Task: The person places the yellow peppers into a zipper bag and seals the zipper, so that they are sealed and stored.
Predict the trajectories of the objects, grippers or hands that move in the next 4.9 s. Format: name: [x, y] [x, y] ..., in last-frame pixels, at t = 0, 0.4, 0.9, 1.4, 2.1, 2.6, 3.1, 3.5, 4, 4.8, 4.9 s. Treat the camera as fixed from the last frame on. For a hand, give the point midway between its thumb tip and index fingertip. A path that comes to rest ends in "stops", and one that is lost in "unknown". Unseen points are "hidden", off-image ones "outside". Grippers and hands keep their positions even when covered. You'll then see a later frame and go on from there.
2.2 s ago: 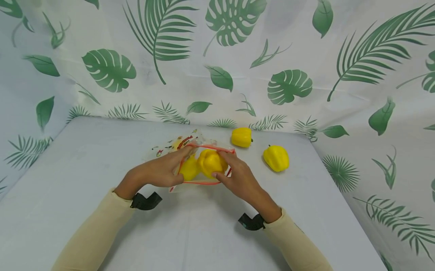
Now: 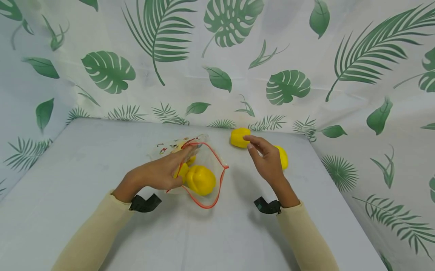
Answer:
yellow bell pepper: [283, 158] [283, 158] [283, 158] [274, 158] [275, 158] [269, 156] [262, 155] [256, 149] [244, 137] [223, 154] [222, 157]
right hand: [255, 142] [267, 139] [281, 140] [285, 146] [283, 152] [278, 149] [268, 148] [265, 145] [255, 141] [235, 153] [233, 154]

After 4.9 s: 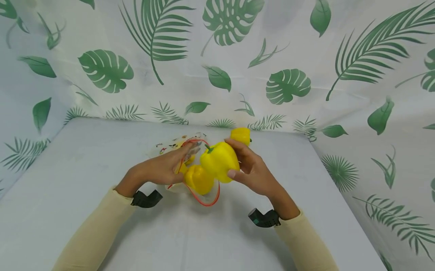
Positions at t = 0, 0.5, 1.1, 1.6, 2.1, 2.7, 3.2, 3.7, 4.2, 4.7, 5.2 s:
yellow bell pepper: [220, 162] [202, 173] [200, 173] [201, 170] [200, 167] [199, 166] [199, 164] [198, 164] [198, 166] [198, 176] [199, 176]
left hand: [202, 158] [202, 158] [196, 159] [196, 159] [196, 158] [199, 162] [193, 154] [191, 152] [191, 150] [193, 151] [194, 152]
right hand: [232, 155] [217, 165] [215, 166] [214, 161] [215, 159] [217, 157] [217, 158] [217, 158] [217, 160] [222, 156] [236, 145]

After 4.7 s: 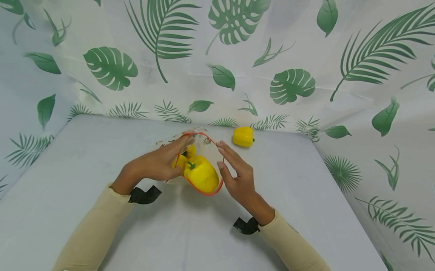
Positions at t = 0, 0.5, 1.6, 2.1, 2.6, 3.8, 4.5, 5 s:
yellow bell pepper: [243, 137] [243, 137] [242, 137] [243, 137] [243, 138] [239, 137] [234, 136] [226, 143]
right hand: [226, 155] [239, 144] [259, 131] [257, 133] [257, 133] [252, 135] [250, 133] [243, 140]

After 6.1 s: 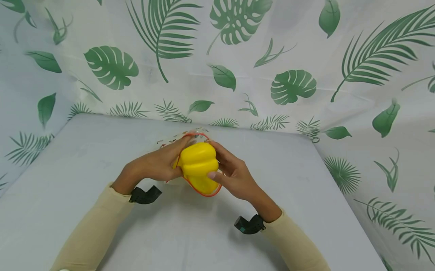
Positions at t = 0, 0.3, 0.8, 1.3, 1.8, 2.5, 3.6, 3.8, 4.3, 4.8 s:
yellow bell pepper: [204, 185] [202, 181] [200, 178] [198, 176] [197, 176] [196, 175] [196, 175] [195, 175] stops
yellow bell pepper: [198, 160] [202, 154] stops
right hand: [217, 157] [219, 153] [220, 150] [220, 148] [220, 148] [221, 148] [222, 149] [228, 146] [231, 147] [231, 149]

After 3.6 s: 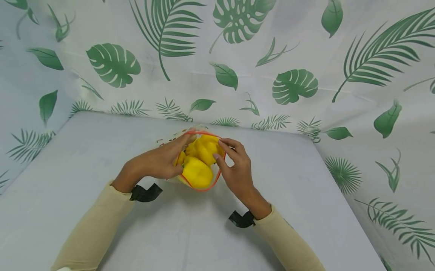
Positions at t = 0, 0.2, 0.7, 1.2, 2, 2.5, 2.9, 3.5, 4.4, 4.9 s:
clear zipper bag with red seal: [196, 159] [196, 159] [195, 159] [194, 160] [192, 160] [194, 151] [199, 152] [205, 161] [206, 160] [202, 161]
yellow bell pepper: [197, 173] [196, 173] [195, 174] [194, 174] [194, 173] [190, 149] [191, 144] [199, 154] [200, 155] [204, 155]
yellow bell pepper: [208, 149] [207, 149] [207, 150] [206, 150] [207, 152] [216, 144] [224, 149] [235, 159] [236, 158] [233, 152]
yellow bell pepper: hidden hidden hidden hidden hidden hidden [201, 165] [215, 182] [217, 182] [220, 178]
left hand: [197, 148] [197, 149] [196, 148] [196, 150] [184, 160] [175, 142] [168, 134] [180, 123] [179, 125] [185, 129]
right hand: [224, 148] [229, 145] [233, 146] [232, 148] [234, 147] [245, 141] [259, 137] [270, 132] [272, 127] [245, 112]

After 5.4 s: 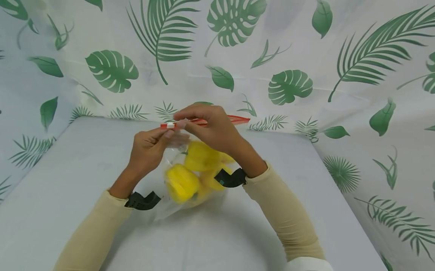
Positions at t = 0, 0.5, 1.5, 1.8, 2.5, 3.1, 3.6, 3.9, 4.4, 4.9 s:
yellow bell pepper: [200, 157] [201, 161] [199, 162] [197, 164] [192, 161] [189, 157] [188, 155] [190, 150] [196, 144] [197, 147]
yellow bell pepper: hidden hidden [226, 160] [226, 162] [225, 164] [223, 161] [222, 160] [223, 158] [225, 153] [220, 153]
yellow bell pepper: [212, 180] [212, 182] [212, 185] [209, 187] [205, 188] [204, 185] [203, 184] [204, 181] [209, 173] [213, 169]
left hand: [185, 133] [186, 137] [182, 135] [180, 135] [172, 128] [166, 125] [164, 122] [179, 135] [187, 145] [190, 151]
right hand: [186, 121] [179, 127] [202, 130] [208, 130] [227, 133] [251, 134] [257, 133] [258, 132] [258, 128] [241, 145]

